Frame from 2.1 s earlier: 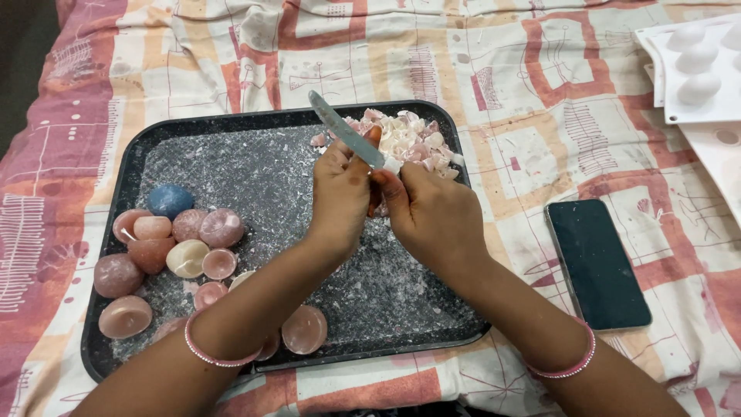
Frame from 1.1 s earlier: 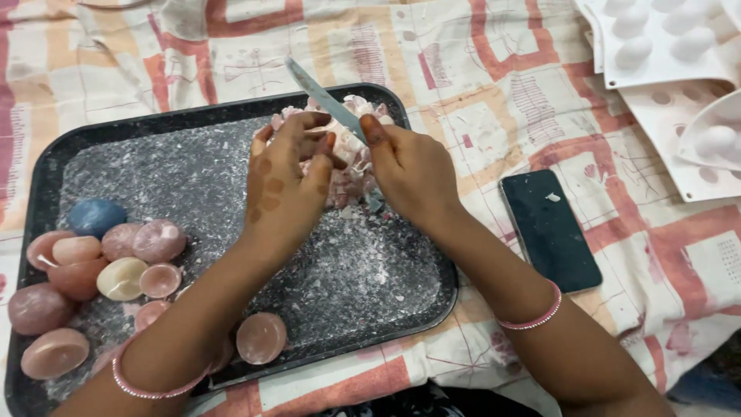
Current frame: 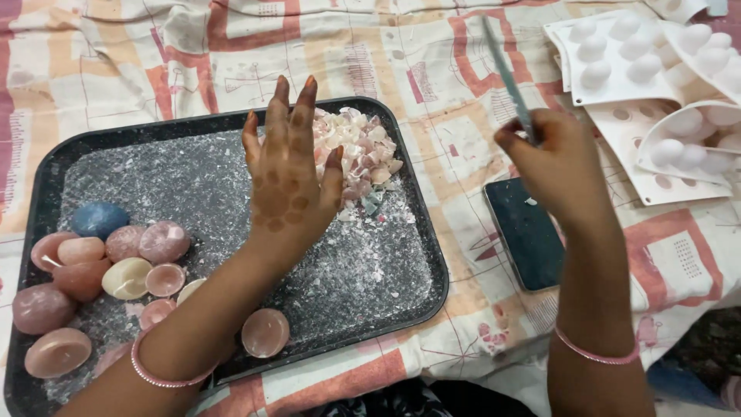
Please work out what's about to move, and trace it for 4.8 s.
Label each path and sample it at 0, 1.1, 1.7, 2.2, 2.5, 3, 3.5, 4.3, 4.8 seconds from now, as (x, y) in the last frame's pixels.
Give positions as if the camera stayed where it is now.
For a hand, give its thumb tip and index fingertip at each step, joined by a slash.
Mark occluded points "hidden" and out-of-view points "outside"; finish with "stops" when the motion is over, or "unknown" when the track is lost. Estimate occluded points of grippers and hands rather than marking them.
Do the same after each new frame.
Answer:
knife with cream handle: (527, 125) (556, 186) (559, 190) (540, 179) (554, 222) (597, 194) (640, 160) (508, 52) (480, 27)
dark smartphone: (524, 234) (524, 234) (524, 234) (524, 234) (519, 226) (570, 203) (606, 186) (492, 52) (500, 43)
left hand: (336, 156)/(307, 84) (349, 161)/(330, 121) (347, 165)/(330, 123) (348, 164)/(329, 124) (347, 166)/(327, 122) (347, 161)/(330, 118) (354, 160)/(335, 122) stops
right hand: (500, 136)/(507, 141) (534, 196)/(550, 209) (538, 198)/(560, 206) (513, 183)/(513, 187) (510, 242)/(562, 210) (596, 199)/(576, 214) (663, 187)/(634, 189) (485, 73)/(536, 50) (478, 31)/(478, 59)

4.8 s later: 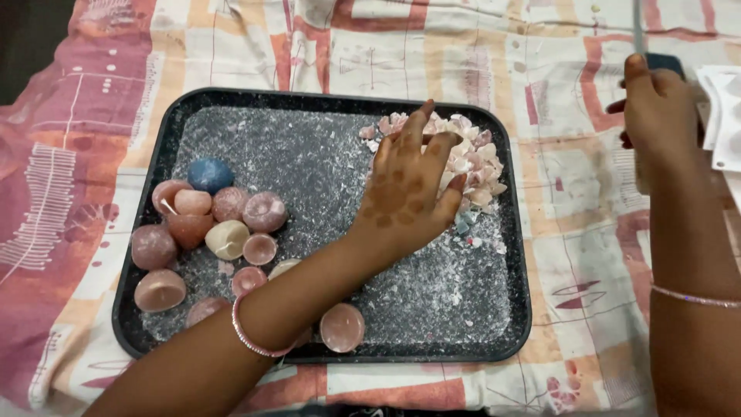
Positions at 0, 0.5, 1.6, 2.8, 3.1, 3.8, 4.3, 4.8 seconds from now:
knife with cream handle: (639, 58) (528, 131) (513, 138) (538, 121) (532, 127) (546, 132) (473, 253) (434, 225)
cream dome-shaped wax piece: hidden hidden (381, 223) (409, 239) (413, 218) (410, 218) (417, 208) (384, 166)
left hand: (461, 181)/(452, 139) (459, 190)/(451, 148) (312, 267)/(309, 227) (405, 262)/(394, 216) (408, 235)/(394, 197) (409, 249)/(402, 201) (414, 220)/(407, 184) (379, 186)/(371, 155)
right hand: (636, 63)/(622, 92) (541, 145)/(537, 146) (528, 149)/(530, 153) (540, 126)/(537, 119) (525, 133)/(535, 126) (560, 137)/(535, 137) (474, 291)/(486, 246) (435, 264)/(447, 222)

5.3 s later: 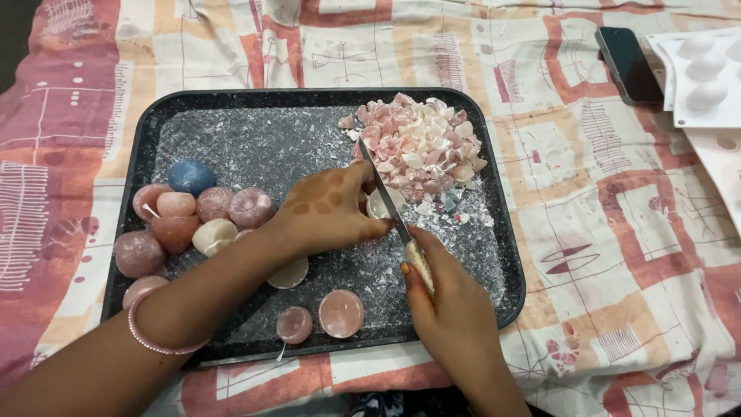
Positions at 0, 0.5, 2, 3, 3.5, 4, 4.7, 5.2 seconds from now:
knife with cream handle: (402, 229) (401, 236) (389, 243) (383, 250) (377, 239) (384, 239) (408, 237) (374, 276)
cream dome-shaped wax piece: (384, 204) (379, 217) (379, 217) (379, 217) (379, 217) (379, 217) (370, 227) (278, 224)
left hand: (390, 229)/(370, 192) (385, 192)/(361, 186) (429, 126)/(359, 108) (416, 114)/(362, 127) (420, 121)/(363, 131) (418, 119)/(368, 109) (378, 242)/(360, 220) (293, 219)/(258, 232)
right hand: (409, 269)/(417, 230) (407, 272)/(425, 267) (402, 276)/(417, 273) (392, 277)/(411, 281) (389, 271)/(402, 278) (390, 270)/(408, 270) (405, 262)/(421, 269) (388, 302)/(407, 298)

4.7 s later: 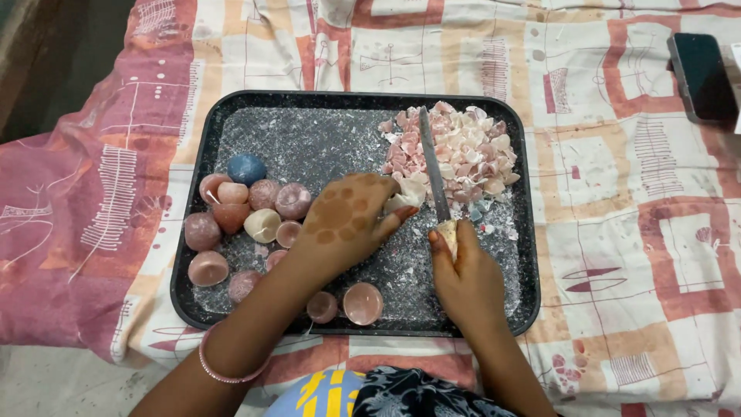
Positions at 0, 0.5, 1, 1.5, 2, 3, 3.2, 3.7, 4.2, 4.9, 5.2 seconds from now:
knife with cream handle: (441, 211) (403, 243) (440, 214) (419, 225) (412, 229) (406, 234) (402, 234) (404, 235) (398, 236) (393, 236) (392, 238)
cream dome-shaped wax piece: (403, 199) (319, 192) (392, 198) (389, 201) (390, 201) (384, 204) stops
left hand: (409, 214)/(394, 192) (330, 189)/(302, 196) (374, 199)/(373, 170) (390, 216)/(379, 183) (385, 214)/(378, 180) (432, 124)/(380, 91) (431, 131)/(382, 90) (439, 120)/(383, 89) (447, 134)/(383, 85) (444, 133)/(382, 95) (449, 131)/(387, 95)
right hand: (434, 235)/(449, 243) (414, 268)/(432, 267) (441, 242)/(452, 249) (422, 256)/(434, 236) (413, 257)/(431, 256) (410, 262)/(425, 266) (408, 261)/(423, 267) (409, 262)/(425, 265) (405, 261)/(420, 268) (396, 262)/(413, 261) (395, 262)/(412, 265)

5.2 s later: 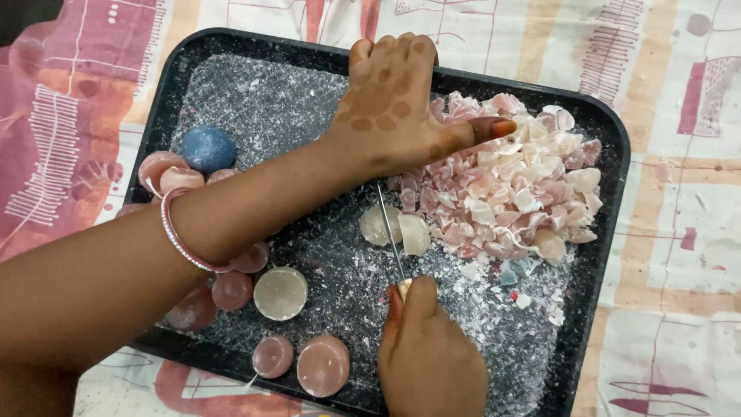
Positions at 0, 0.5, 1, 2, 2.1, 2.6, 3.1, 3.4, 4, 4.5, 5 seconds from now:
knife with cream handle: (397, 261) (395, 259) (399, 252) (455, 246) (456, 252) (448, 249) (409, 260) (400, 261) (390, 266) (390, 265) (394, 261)
left hand: (503, 135)/(426, 59) (507, 122)/(429, 79) (497, 98)/(429, 71) (390, 256)/(402, 179) (377, 252)/(388, 193) (376, 244)/(394, 199) (364, 231)/(365, 206) (358, 227)/(359, 205) (353, 234)/(349, 216) (354, 232)/(346, 219) (356, 233)/(357, 208)
right hand: (394, 295)/(416, 301) (394, 286)/(415, 294) (394, 288)/(413, 299) (437, 279)/(456, 293) (438, 286)/(453, 299) (430, 283)/(450, 305) (400, 298)/(422, 301) (391, 295)/(413, 305) (382, 299)/(404, 307) (382, 297)/(404, 304) (384, 294)/(407, 301)

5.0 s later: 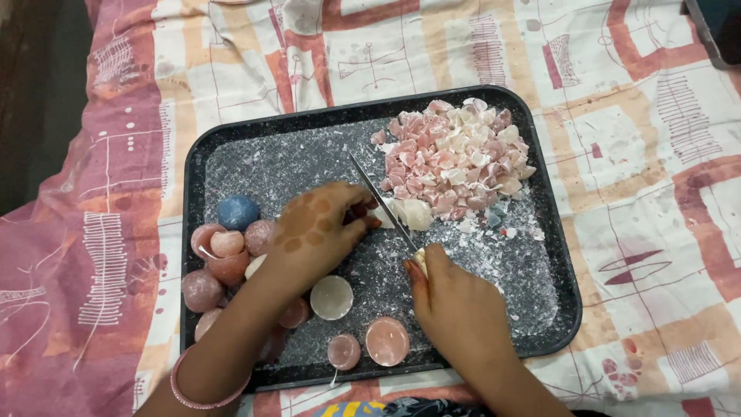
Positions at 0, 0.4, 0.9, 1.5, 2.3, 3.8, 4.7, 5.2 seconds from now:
knife with cream handle: (410, 241) (409, 241) (411, 243) (413, 247) (420, 246) (416, 241) (405, 254) (405, 259)
cream dome-shaped wax piece: (383, 215) (379, 215) (373, 208) (373, 223) (376, 205) (365, 205) (368, 217) (372, 228)
left hand: (375, 223)/(370, 207) (391, 234)/(371, 205) (385, 228)/(365, 192) (368, 244)/(366, 210) (377, 213)/(367, 201) (373, 216)/(351, 199) (371, 229)/(357, 221) (365, 222)/(356, 214)
right hand: (412, 268)/(431, 270) (410, 268)/(430, 268) (411, 268)/(433, 275) (416, 279)/(438, 282) (421, 273)/(441, 276) (418, 269)/(438, 274) (407, 280)/(428, 282) (411, 285)/(431, 284)

